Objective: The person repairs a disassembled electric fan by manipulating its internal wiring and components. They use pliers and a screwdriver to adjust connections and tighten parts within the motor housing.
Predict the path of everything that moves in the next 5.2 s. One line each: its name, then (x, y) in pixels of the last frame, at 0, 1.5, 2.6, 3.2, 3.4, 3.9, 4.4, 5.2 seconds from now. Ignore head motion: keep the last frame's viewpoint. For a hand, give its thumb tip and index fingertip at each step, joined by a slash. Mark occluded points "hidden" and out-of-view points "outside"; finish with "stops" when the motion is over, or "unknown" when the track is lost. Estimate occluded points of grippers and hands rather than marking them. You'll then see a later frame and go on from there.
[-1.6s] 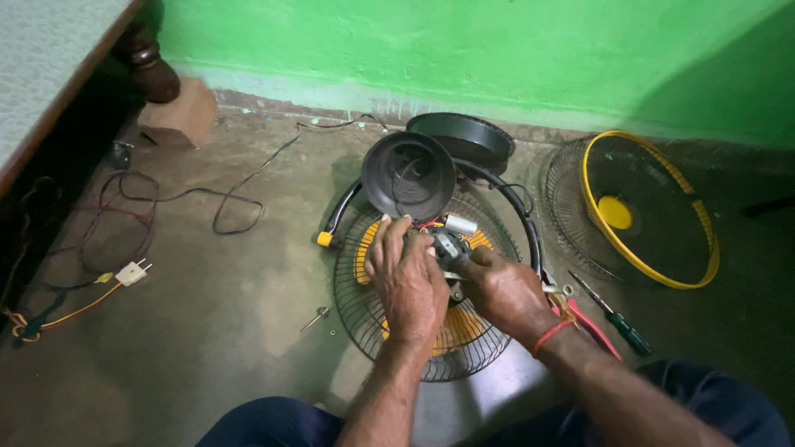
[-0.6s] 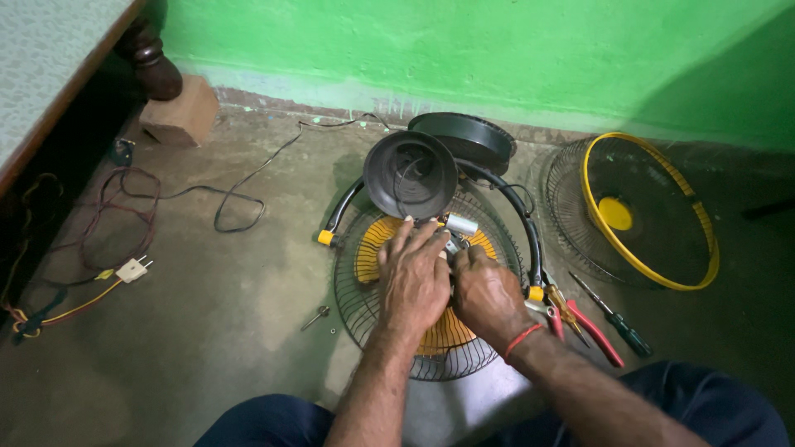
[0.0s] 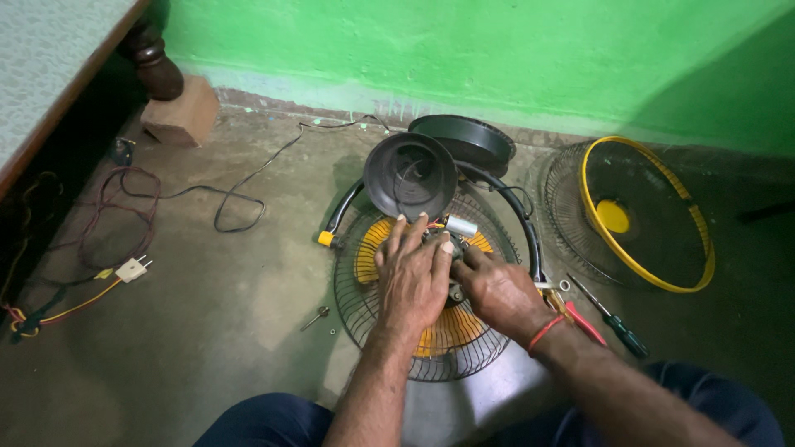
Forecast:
silver double-ended ring spanner: (507, 276) (505, 274) (501, 296) (537, 294) (528, 293) (524, 280) (523, 300) (503, 330)
left hand: (446, 247)/(445, 235) (448, 244)/(444, 237) (444, 245)/(440, 234) (452, 270)/(459, 257) (453, 274)/(459, 258) (452, 279)/(459, 268) (455, 275)/(462, 275) (453, 279)/(462, 274)
right hand: (471, 281)/(457, 266) (467, 281)/(456, 261) (462, 277)/(464, 260) (505, 281)/(498, 271) (494, 283)/(487, 272) (489, 281)/(477, 267) (486, 285)/(478, 275) (477, 305)/(472, 287)

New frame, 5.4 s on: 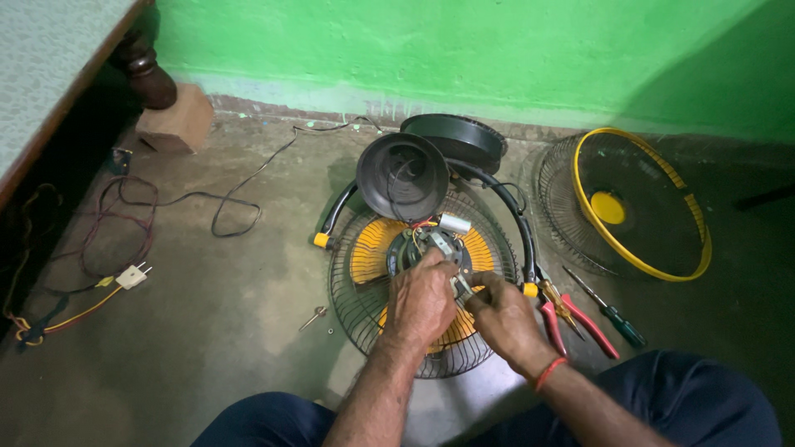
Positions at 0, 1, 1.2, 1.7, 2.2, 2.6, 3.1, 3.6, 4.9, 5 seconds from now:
silver double-ended ring spanner: (499, 323) (512, 264) (511, 258) (507, 254) (513, 284) (506, 312) (502, 318) (517, 288) (516, 268) (516, 274)
right hand: (473, 302)/(473, 281) (484, 266)/(466, 260) (488, 264)/(464, 258) (491, 265)/(464, 258) (495, 280)/(472, 268) (476, 302)/(477, 293) (474, 296)/(471, 279) (491, 275)/(473, 266) (499, 271)/(468, 265) (501, 277)/(462, 261)

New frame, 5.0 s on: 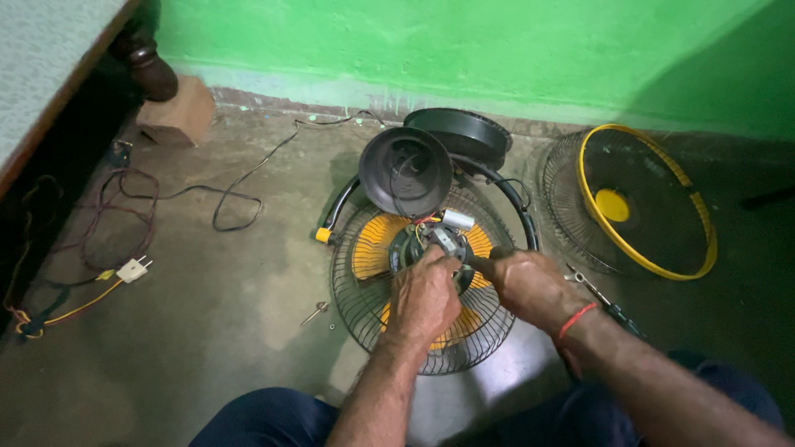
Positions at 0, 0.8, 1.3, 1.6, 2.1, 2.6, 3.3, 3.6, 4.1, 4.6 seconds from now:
silver double-ended ring spanner: (520, 271) (517, 300) (507, 313) (505, 316) (503, 319) (506, 319) (499, 326) (499, 325) (460, 280) (376, 254)
left hand: (448, 274)/(457, 265) (450, 275)/(459, 267) (447, 273)/(458, 267) (450, 273)/(459, 266) (449, 274)/(458, 267) (443, 262)/(452, 252) (397, 265)/(385, 240) (400, 259)/(390, 241) (456, 263)/(448, 279) (378, 256)/(386, 256)
right hand: (506, 274)/(466, 257) (492, 287)/(477, 278) (480, 298)/(476, 288) (475, 299)/(472, 289) (479, 298)/(473, 281) (481, 295)/(473, 294) (480, 296)/(479, 293) (488, 289)/(485, 287) (473, 243)/(468, 246) (456, 231)/(453, 220)

